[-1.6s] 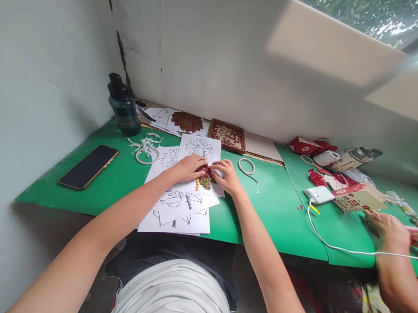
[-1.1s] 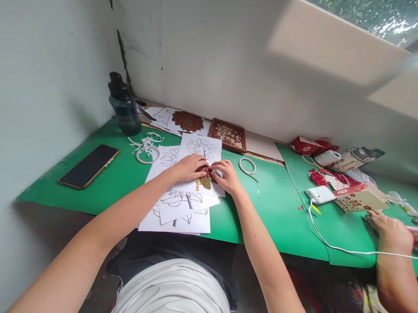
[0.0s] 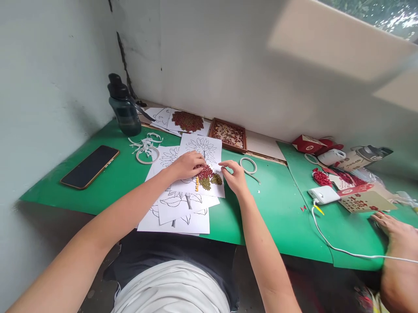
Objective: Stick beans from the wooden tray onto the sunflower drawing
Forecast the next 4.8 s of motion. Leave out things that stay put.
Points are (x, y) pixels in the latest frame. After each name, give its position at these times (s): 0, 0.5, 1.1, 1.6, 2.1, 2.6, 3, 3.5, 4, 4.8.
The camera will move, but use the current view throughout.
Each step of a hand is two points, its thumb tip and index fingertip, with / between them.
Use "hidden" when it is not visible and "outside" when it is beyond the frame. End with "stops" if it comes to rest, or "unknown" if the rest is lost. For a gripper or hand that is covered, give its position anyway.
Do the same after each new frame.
small red bean: hidden hidden hidden hidden hidden hidden (244, 128) (235, 166) (216, 168) (218, 165)
left hand: (202, 167)/(206, 169) (203, 169)/(205, 171) (206, 173)/(210, 169) (209, 178)/(212, 165) (209, 177)/(212, 166) (209, 176)/(212, 167) (209, 176)/(212, 167) (208, 175)/(211, 166) stops
right hand: (223, 168)/(218, 167) (230, 166)/(226, 160) (236, 158)/(239, 148) (242, 150)/(236, 144) (243, 147)/(236, 146) (238, 143)/(233, 136) (243, 119)/(247, 116) (238, 159)/(240, 155) (217, 166)/(216, 159) (219, 165)/(217, 158)

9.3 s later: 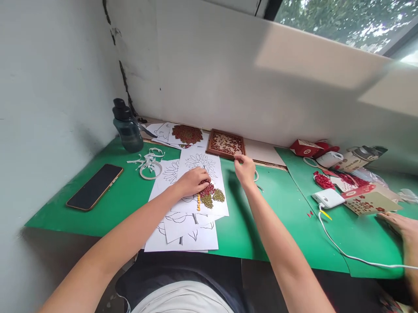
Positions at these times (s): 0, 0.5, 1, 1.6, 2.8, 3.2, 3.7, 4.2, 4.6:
small red bean: hidden hidden hidden hidden (233, 141) (212, 174) (211, 177) stops
left hand: (207, 183)/(210, 184) (207, 183)/(209, 186) (208, 184)/(210, 185) (209, 184)/(212, 185) (181, 167)/(183, 171) (190, 173)/(189, 180) (195, 175)/(192, 183) (194, 179)/(193, 186) (198, 178)/(205, 183)
right hand: (236, 161)/(232, 158) (244, 143)/(241, 143) (240, 143)/(237, 146) (236, 143)/(235, 145) (234, 142)/(231, 144) (216, 175)/(211, 176) (214, 179)/(210, 178) stops

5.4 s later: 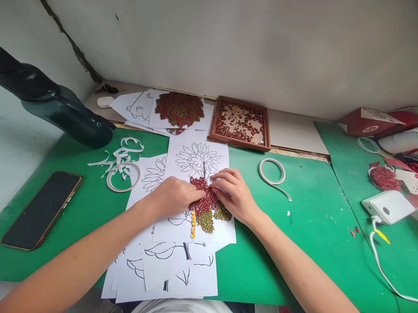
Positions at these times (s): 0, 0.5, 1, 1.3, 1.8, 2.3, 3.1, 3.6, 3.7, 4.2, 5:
left hand: (188, 193)/(199, 197) (189, 193)/(199, 197) (191, 192)/(202, 196) (192, 186)/(209, 183) (195, 187)/(201, 188) (197, 189)/(201, 191) (202, 202)/(205, 202) (201, 197)/(208, 196) (202, 196)/(210, 195) (201, 200)/(206, 199) (202, 199)/(205, 198)
right hand: (215, 187)/(209, 188) (215, 189)/(210, 190) (218, 188)/(212, 188) (219, 192)/(208, 189) (214, 200)/(202, 196) (212, 203)/(200, 198) (233, 179)/(223, 175) (236, 176)/(226, 173) (235, 176)/(225, 173) (259, 136)/(255, 125) (256, 118)/(250, 105)

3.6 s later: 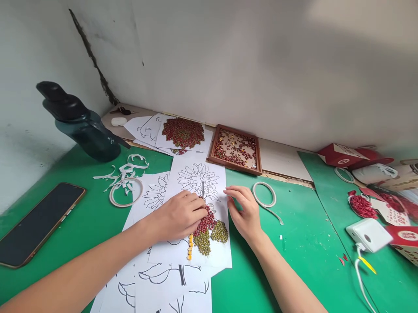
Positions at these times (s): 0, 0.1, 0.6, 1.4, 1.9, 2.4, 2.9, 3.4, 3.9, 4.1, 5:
small red bean: hidden hidden hidden hidden hidden (250, 152) (211, 206) (211, 208) (214, 206) (215, 205) (211, 209)
right hand: (231, 197)/(222, 193) (230, 197)/(222, 193) (252, 162)/(247, 152) (249, 145)/(244, 134) (248, 143)/(242, 133) (253, 152)/(253, 137) (218, 205)/(215, 191) (216, 207)/(215, 190) (219, 206)/(218, 191) (221, 205)/(219, 191) (217, 210)/(211, 200)

